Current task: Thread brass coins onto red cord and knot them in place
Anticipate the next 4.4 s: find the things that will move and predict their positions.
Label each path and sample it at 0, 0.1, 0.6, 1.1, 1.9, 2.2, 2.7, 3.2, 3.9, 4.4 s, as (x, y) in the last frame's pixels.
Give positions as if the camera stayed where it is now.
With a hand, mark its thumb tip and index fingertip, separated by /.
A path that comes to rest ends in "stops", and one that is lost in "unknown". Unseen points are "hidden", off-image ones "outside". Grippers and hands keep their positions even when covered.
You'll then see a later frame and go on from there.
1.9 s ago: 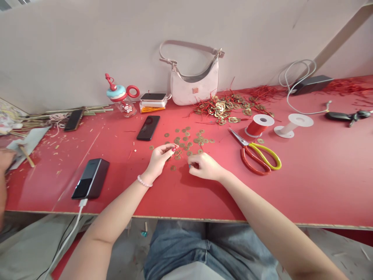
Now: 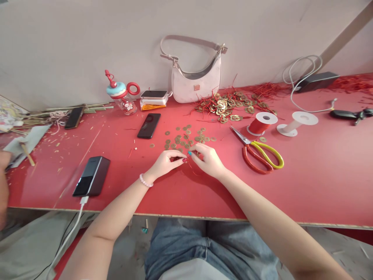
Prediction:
red cord with brass coin charm: (186, 159) (187, 160) (186, 159) (182, 156) (181, 153) (176, 147) (185, 155) (187, 156) (186, 156) (189, 163)
left hand: (186, 160)/(188, 160) (186, 161)/(188, 161) (185, 159)/(187, 159) (182, 157)/(184, 156) (180, 155)/(182, 155) (175, 146)/(176, 145) (183, 157)/(187, 157) (184, 157)/(187, 155) (183, 156)/(187, 156) (188, 163)/(190, 164)
right hand: (192, 154)/(190, 155) (193, 153)/(191, 154) (195, 150)/(193, 147) (190, 159)/(187, 160) (192, 157)/(190, 158) (196, 155)/(191, 155) (191, 154)/(186, 155) (193, 156)/(190, 156) (191, 157)/(188, 157) (196, 148)/(197, 147)

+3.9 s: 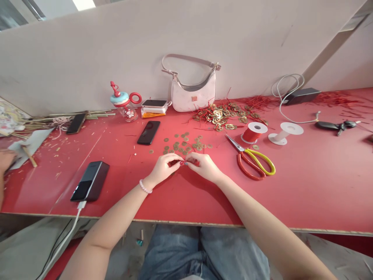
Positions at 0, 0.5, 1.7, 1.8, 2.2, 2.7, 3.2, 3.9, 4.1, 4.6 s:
red cord with brass coin charm: (184, 162) (186, 168) (175, 151) (175, 151) (178, 155) (180, 160) (183, 161) (187, 167) (188, 168) (185, 163)
left hand: (181, 162)/(184, 162) (185, 169)/(187, 169) (174, 151)/(174, 150) (174, 151)/(174, 150) (176, 155)/(177, 154) (178, 158)/(181, 157) (180, 161)/(184, 160) (186, 168)/(189, 169) (186, 169)/(189, 170) (183, 164)/(185, 165)
right hand: (188, 163)/(185, 163) (193, 154)/(194, 154) (204, 151)/(203, 149) (211, 149)/(208, 147) (182, 175)/(184, 179) (180, 172)/(185, 178) (184, 162)/(185, 160) (204, 144)/(204, 145) (208, 141)/(208, 143) (191, 153)/(190, 155)

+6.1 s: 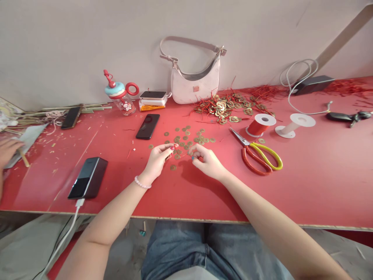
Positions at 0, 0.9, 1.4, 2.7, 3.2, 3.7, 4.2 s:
red cord with brass coin charm: (176, 147) (184, 155) (184, 155) (186, 162) (186, 160) (182, 157) (178, 151)
left hand: (173, 148)/(176, 146) (183, 157)/(185, 157) (184, 157)/(185, 156) (186, 164)/(190, 164) (184, 161)/(187, 161) (180, 158)/(183, 157) (176, 151)/(178, 149)
right hand: (196, 161)/(191, 156) (191, 156)/(183, 154) (191, 156)/(188, 157) (194, 152)/(192, 153) (196, 151)/(194, 150) (190, 160)/(188, 162) (192, 160)/(187, 160)

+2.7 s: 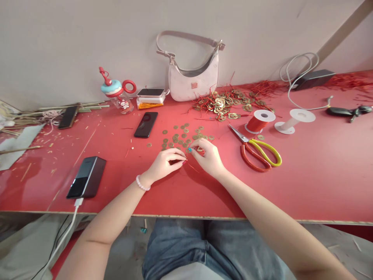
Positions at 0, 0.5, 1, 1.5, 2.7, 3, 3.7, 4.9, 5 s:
red cord with brass coin charm: (185, 160) (184, 157) (180, 154) (176, 148) (183, 155) (184, 156) (183, 156) (177, 151) (177, 149)
left hand: (184, 162)/(188, 162) (182, 159)/(185, 159) (178, 156)/(182, 155) (174, 149)/(176, 147) (180, 157)/(183, 154) (181, 157)/(184, 154) (182, 158)/(186, 157) (174, 151)/(178, 149) (173, 150)/(177, 148)
right hand: (193, 150)/(190, 150) (194, 149)/(192, 148) (188, 158)/(186, 159) (190, 157)/(185, 158) (189, 156)/(187, 155) (190, 156)/(187, 157) (189, 157)/(185, 156) (189, 153)/(181, 155) (194, 145)/(186, 146)

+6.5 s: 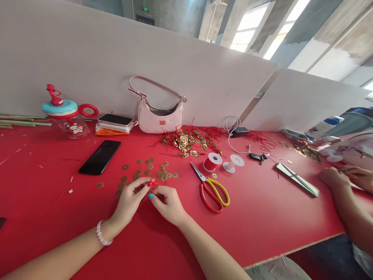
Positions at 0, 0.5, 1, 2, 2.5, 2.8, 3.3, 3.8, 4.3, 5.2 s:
red cord with brass coin charm: (151, 185) (152, 187) (152, 188) (159, 195) (160, 196) (156, 193) (153, 185) (150, 183) (152, 186) (152, 189)
left hand: (149, 184)/(151, 179) (149, 188)/(153, 186) (150, 190)/(154, 187) (156, 198)/(162, 197) (156, 199)/(160, 196) (153, 193)/(157, 192) (150, 187)/(154, 183) (148, 185)/(151, 182) (149, 186)/(153, 184) (150, 189)/(154, 189)
right hand: (153, 196)/(153, 203) (152, 193)/(152, 194) (152, 193)/(153, 183) (173, 174)/(172, 171) (176, 172)/(175, 169) (166, 178)/(162, 178) (157, 192)/(156, 180) (168, 191)/(166, 189) (159, 188)/(157, 187) (154, 192)/(150, 189)

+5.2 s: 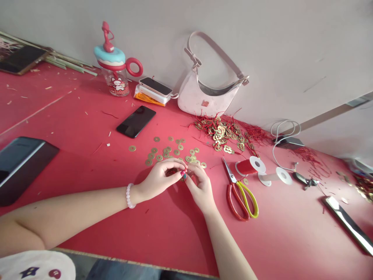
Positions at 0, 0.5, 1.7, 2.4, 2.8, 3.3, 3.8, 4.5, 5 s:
red cord with brass coin charm: (184, 172) (185, 174) (188, 175) (189, 181) (185, 171) (184, 170) (179, 160) (187, 175) (186, 174)
left hand: (184, 172)/(186, 172) (185, 173)/(187, 173) (185, 177)/(190, 175) (186, 182)/(190, 183) (183, 172)/(186, 171) (181, 172)/(184, 171) (177, 161)/(179, 158) (183, 176)/(189, 176) (182, 175)/(187, 170)
right hand: (185, 175)/(181, 171) (186, 173)/(188, 168) (194, 170)/(191, 170) (195, 168)/(194, 168) (191, 173)/(188, 175) (189, 176)/(186, 180) (197, 173)/(194, 170) (194, 173)/(191, 168) (191, 174)/(188, 173)

